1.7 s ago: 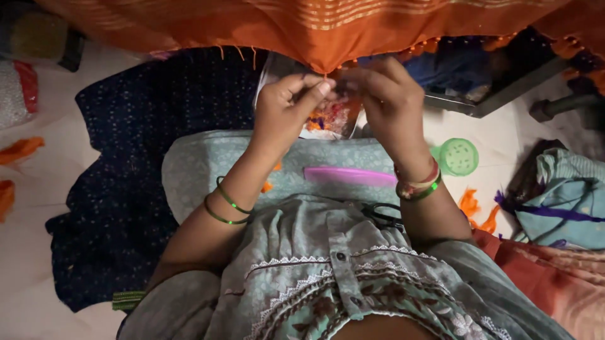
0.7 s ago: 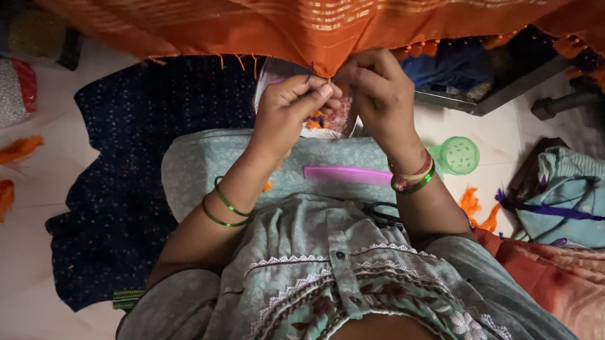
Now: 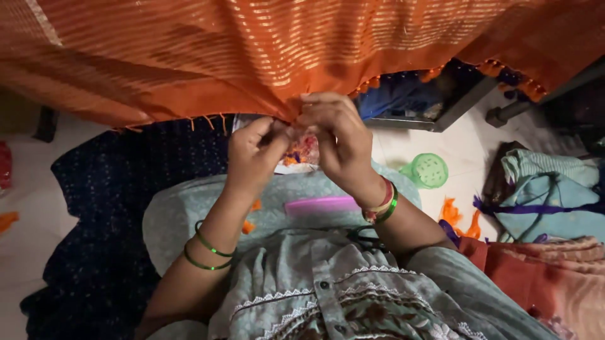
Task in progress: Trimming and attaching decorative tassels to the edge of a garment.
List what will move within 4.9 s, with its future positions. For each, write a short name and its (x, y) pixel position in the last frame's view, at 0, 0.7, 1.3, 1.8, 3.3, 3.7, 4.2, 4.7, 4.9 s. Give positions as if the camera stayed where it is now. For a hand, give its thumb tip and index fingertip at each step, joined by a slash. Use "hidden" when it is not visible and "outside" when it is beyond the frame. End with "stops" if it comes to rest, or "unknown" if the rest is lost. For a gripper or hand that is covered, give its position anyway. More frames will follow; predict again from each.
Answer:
orange saree with gold stripes: (295, 55) (305, 59) (305, 59) (301, 58) (282, 63) (288, 57) (292, 55) (286, 59) (285, 62)
pink comb: (323, 205) (323, 205) (323, 205) (323, 205) (323, 205) (323, 205) (314, 204) (306, 187) (319, 157)
orange thread tassel: hidden (297, 148) (299, 146) (300, 139) (287, 127) (291, 119) (279, 128) (273, 128) (273, 133)
left hand: (288, 133)/(289, 138) (302, 124)/(307, 116) (305, 122)/(309, 118) (300, 119)/(305, 125) (285, 126)/(296, 130) (279, 120)/(285, 119) (281, 115)/(288, 114) (271, 113)/(283, 116) (272, 117)/(284, 124)
right hand: (319, 123)/(308, 118) (326, 115)/(325, 107) (326, 113)/(337, 107) (338, 99)/(352, 96) (305, 129)/(304, 119) (299, 121)/(288, 128) (325, 213)/(320, 203) (324, 206)/(313, 168) (326, 162)/(306, 152)

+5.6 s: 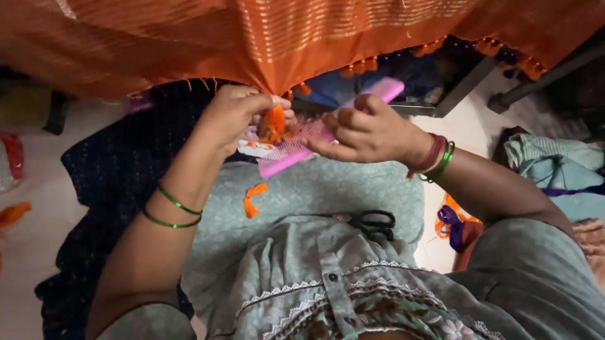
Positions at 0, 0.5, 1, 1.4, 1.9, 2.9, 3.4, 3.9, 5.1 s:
orange saree with gold stripes: (282, 40) (283, 36) (291, 35) (299, 34) (291, 34) (280, 36) stops
pink comb: (329, 129) (334, 152) (321, 203) stops
orange thread tassel: (274, 122) (279, 116) (285, 110) (292, 109) (284, 104) (279, 116) (282, 116) (282, 114) (288, 106)
left hand: (275, 99)/(283, 102) (277, 97)/(286, 102) (286, 118)/(296, 119) (282, 105)/(280, 87) (284, 107)/(291, 107) (280, 103)/(282, 105) (284, 101)/(285, 103) (285, 99)/(286, 101) (280, 97)/(285, 99)
right hand: (329, 133)/(306, 129) (326, 149)/(315, 162) (303, 112)/(301, 102) (299, 99)/(297, 114) (294, 105)/(280, 97) outside/(438, 6) outside outside (303, 126)/(301, 116)

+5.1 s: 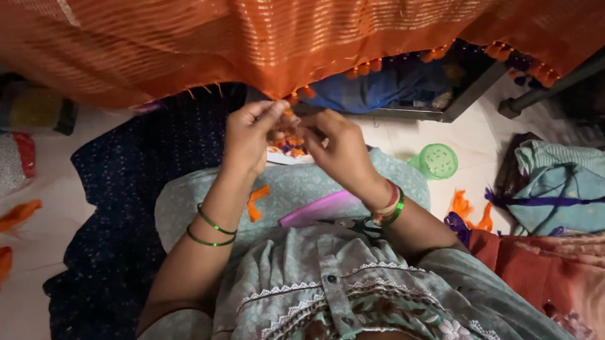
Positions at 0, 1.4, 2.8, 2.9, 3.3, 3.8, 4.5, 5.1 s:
orange saree with gold stripes: (282, 42) (286, 46) (272, 56) (278, 49) (285, 41) (288, 39) (285, 35) (283, 43)
orange thread tassel: (287, 113) hidden (284, 112) (283, 113) (277, 120) (274, 131) (272, 121) (270, 113)
left hand: (279, 104)/(285, 107) (287, 118)/(289, 119) (273, 101)/(284, 104) (273, 101)/(282, 101) (275, 107)/(280, 109) (280, 119)/(279, 123) (255, 114)/(258, 105) (265, 117)/(265, 113)
right hand: (302, 133)/(300, 124) (293, 142)/(268, 117) (332, 158)/(328, 138) (331, 160)/(326, 141) (331, 144)/(324, 130) (289, 114)/(284, 99) (260, 98)/(262, 83) (291, 115)/(284, 105)

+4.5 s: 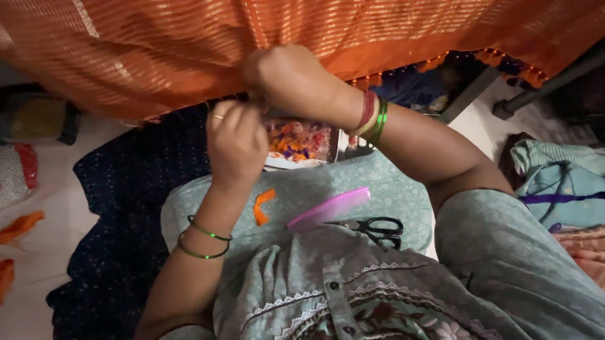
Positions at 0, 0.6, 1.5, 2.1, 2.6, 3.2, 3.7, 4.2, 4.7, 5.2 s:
orange saree with gold stripes: (284, 40) (282, 48) (285, 49) (283, 52) (281, 53) (280, 47) (271, 50) (276, 59) (274, 64) (276, 54)
orange thread tassel: (272, 124) (270, 116) (272, 114) (274, 113) (272, 115) hidden hidden (274, 115) (279, 120) (274, 109)
left hand: (256, 116)/(258, 108) (265, 120)/(265, 117) (268, 115)/(265, 114) (271, 116)/(271, 114) (270, 118)/(271, 115) (263, 117)/(253, 116) (266, 116)/(265, 113) (279, 122)/(265, 123) (273, 117)/(265, 112) (277, 122)/(273, 119)
right hand: (260, 101)/(262, 87) (291, 117)/(284, 108) (274, 96)/(273, 88) (282, 117)/(286, 108) (291, 122)/(284, 114) (261, 110)/(256, 100) (275, 106)/(279, 102) (286, 108)/(281, 107) (286, 110)/(285, 111) (280, 110)/(284, 112)

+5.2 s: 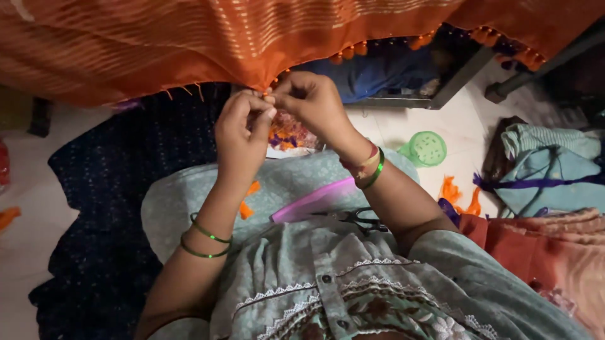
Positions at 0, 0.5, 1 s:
left hand: (271, 110)/(267, 107) (271, 114)/(266, 108) (258, 104)/(255, 106)
right hand: (274, 98)/(279, 101) (281, 111)/(271, 100) (265, 115)/(251, 97)

